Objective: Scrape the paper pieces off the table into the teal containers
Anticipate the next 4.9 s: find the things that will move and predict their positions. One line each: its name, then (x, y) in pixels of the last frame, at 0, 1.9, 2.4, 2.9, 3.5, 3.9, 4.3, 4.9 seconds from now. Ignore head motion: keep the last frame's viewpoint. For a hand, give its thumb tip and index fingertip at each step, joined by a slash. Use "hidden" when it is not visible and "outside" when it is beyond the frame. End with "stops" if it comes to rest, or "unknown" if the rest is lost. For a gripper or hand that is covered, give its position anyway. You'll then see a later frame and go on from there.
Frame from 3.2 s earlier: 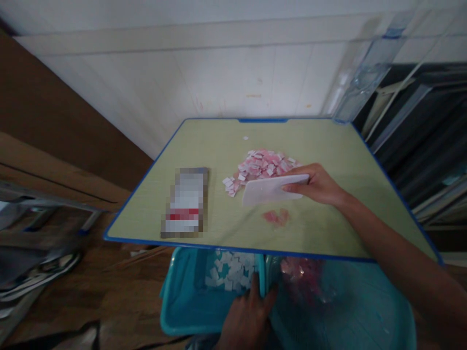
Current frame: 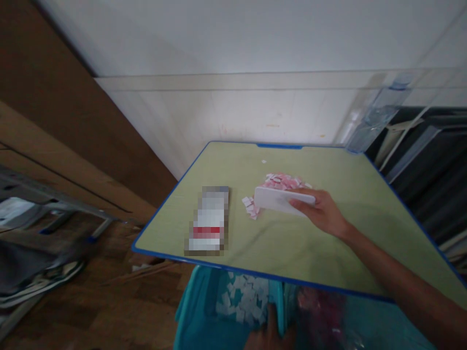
white plastic scraper card: (284, 201) (283, 167) (291, 207) (302, 202) (298, 203) (300, 204) (301, 205) (308, 200)
few white paper squares: hidden hidden (258, 220) (269, 220) stops
right hand: (292, 200)/(283, 195) (288, 168)/(283, 166) (294, 203)/(287, 201) (306, 197)/(301, 198) (303, 199)/(299, 199) (303, 200)/(298, 199) (304, 199)/(302, 198) (308, 195)/(311, 196)

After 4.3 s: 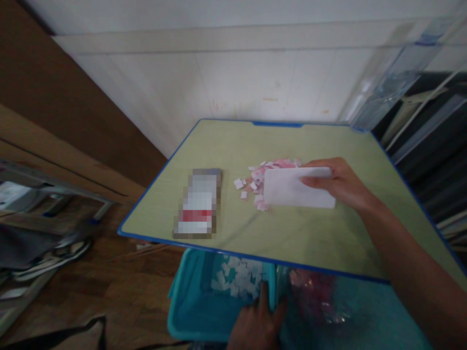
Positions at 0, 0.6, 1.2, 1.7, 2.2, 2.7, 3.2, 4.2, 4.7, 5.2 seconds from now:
white plastic scraper card: (298, 188) (306, 182) (303, 183) (307, 181) (309, 188) (309, 193) (307, 180) (309, 193) (315, 207) (301, 191)
right hand: (301, 181)/(300, 180) (306, 176)/(309, 178) (305, 177)/(308, 177) (308, 175)/(311, 176) (309, 178)/(312, 178) (310, 180)/(314, 182) (313, 176)/(312, 174) (318, 196)/(309, 191) (319, 206)/(309, 203) (309, 192)/(300, 188)

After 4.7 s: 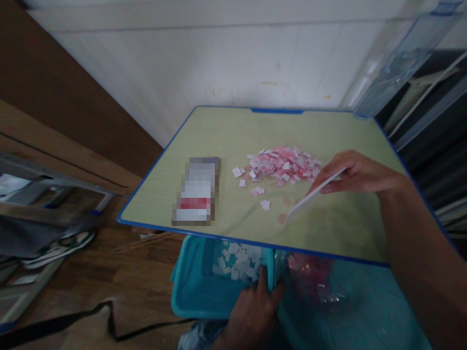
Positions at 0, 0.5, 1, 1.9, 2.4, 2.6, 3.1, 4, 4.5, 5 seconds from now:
white plastic scraper card: (314, 193) (299, 178) (303, 177) (312, 176) (303, 188) (293, 197) (318, 213) (353, 192) (337, 213) (347, 235)
few translucent pink pieces: (287, 211) (287, 211) (287, 211) (287, 211) (287, 211) (287, 211) (287, 211) (287, 211) (322, 250) hidden
right hand: (318, 192)/(308, 190) (308, 178)/(299, 175) (310, 178)/(300, 173) (320, 178)/(311, 173) (312, 190)/(299, 185) (302, 198)/(291, 195) (332, 209)/(324, 215) (365, 189)/(356, 183) (348, 213)/(336, 206) (367, 234)/(348, 228)

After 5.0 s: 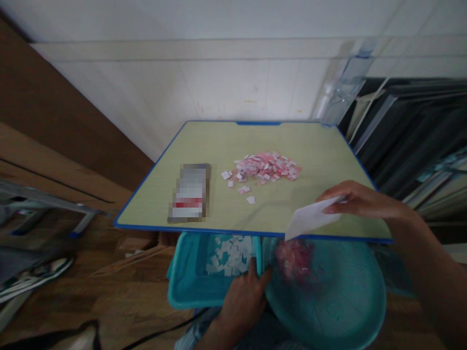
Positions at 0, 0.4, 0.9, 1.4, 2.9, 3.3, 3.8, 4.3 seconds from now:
white plastic scraper card: (314, 217) (318, 194) (271, 174) (262, 190) (276, 178) stops
few white paper squares: (247, 194) (247, 194) (247, 197) (237, 209) (249, 195) stops
right hand: (328, 214)/(315, 212) (326, 193)/(322, 185) (280, 171)/(272, 165) (270, 185)/(261, 182) (281, 175)/(275, 171) (281, 174)/(275, 172) (280, 173)/(274, 171) (283, 178)/(277, 175)

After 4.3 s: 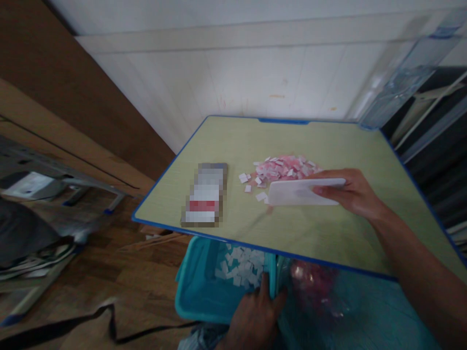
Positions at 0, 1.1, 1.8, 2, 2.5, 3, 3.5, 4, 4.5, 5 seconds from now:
white plastic scraper card: (305, 192) (315, 196) (314, 195) (314, 197) (314, 191) (302, 203) (327, 217) (367, 239) (358, 230) (290, 191)
small translucent pink scraps: (269, 211) (269, 219) (280, 221) (284, 223) (285, 220) (284, 227) (313, 247) hidden hidden hidden
few white paper squares: (263, 197) (263, 197) (263, 197) (263, 197) (263, 197) (263, 197) (263, 197) (263, 197) (263, 197) (260, 208)
right hand: (315, 192)/(306, 186) (319, 192)/(312, 187) (322, 192)/(313, 186) (324, 194)/(316, 190) (322, 189)/(314, 184) (312, 200)/(305, 197) (341, 214)/(330, 211) (383, 235)/(371, 232) (369, 225)/(356, 219) (299, 184)/(294, 181)

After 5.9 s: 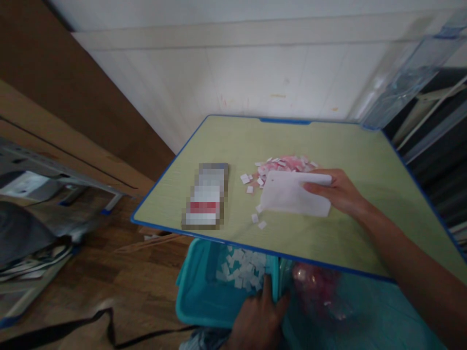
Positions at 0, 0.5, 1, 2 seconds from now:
white plastic scraper card: (296, 193) (280, 209) (276, 221) (274, 230)
few white paper squares: (258, 218) (253, 233) (250, 244) hidden
right hand: (305, 186)/(302, 184) (289, 203)/(288, 205) (282, 217)/(276, 214) (282, 227)/(276, 226)

